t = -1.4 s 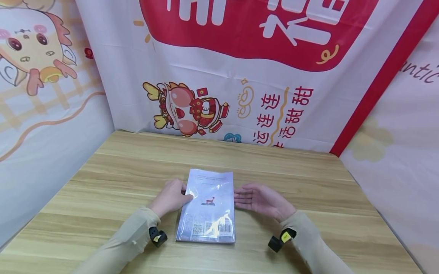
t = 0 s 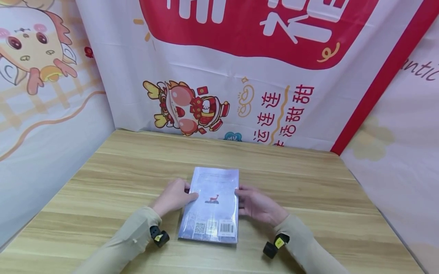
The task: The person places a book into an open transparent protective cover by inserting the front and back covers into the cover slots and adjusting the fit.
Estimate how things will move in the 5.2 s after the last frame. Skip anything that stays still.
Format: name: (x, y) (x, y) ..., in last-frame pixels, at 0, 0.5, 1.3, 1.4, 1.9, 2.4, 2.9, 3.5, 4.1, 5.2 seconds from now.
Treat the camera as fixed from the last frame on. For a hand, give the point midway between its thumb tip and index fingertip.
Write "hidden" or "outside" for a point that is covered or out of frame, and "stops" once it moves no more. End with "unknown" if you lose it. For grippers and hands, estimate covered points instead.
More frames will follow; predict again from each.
blue deer book in clear cover: (211, 202) (217, 197) (218, 189) (219, 189) (224, 186) stops
left hand: (194, 196) (195, 183) (202, 180) (202, 180) (204, 177) (205, 176) (205, 176) (204, 175) (201, 172) (208, 177)
right hand: (229, 188) (234, 182) (237, 177) (236, 177) (240, 174) stops

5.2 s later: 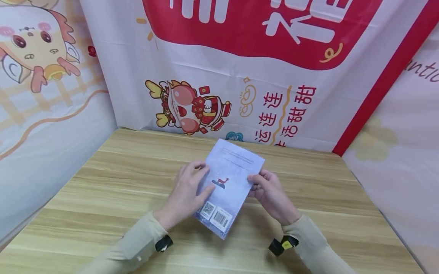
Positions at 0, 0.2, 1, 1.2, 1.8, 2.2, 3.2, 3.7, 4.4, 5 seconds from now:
blue deer book in clear cover: (226, 185) (227, 184) (222, 173) (221, 173) (221, 170) (219, 170) (222, 166) (220, 165) (225, 168) (225, 168)
left hand: (210, 177) (217, 184) (221, 195) (220, 195) (215, 189) (214, 184) (209, 173) stops
right hand: (242, 172) (240, 173) (238, 175) (238, 176) (233, 177) (234, 177) (233, 174) (235, 172) (244, 169) (245, 167)

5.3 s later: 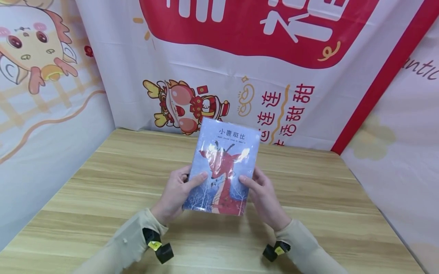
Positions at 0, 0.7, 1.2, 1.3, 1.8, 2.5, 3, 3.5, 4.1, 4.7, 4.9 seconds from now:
blue deer book in clear cover: (222, 167) (223, 170) (223, 174) (223, 175) (225, 178) (225, 181) (225, 184) (226, 185) (225, 189) stops
left hand: (204, 171) (205, 170) (202, 172) (201, 172) (202, 173) (202, 178) (203, 181) (201, 183) (200, 184) stops
right hand: (239, 169) (236, 174) (235, 175) (235, 175) (237, 178) (240, 180) (241, 186) (242, 185) (243, 191) stops

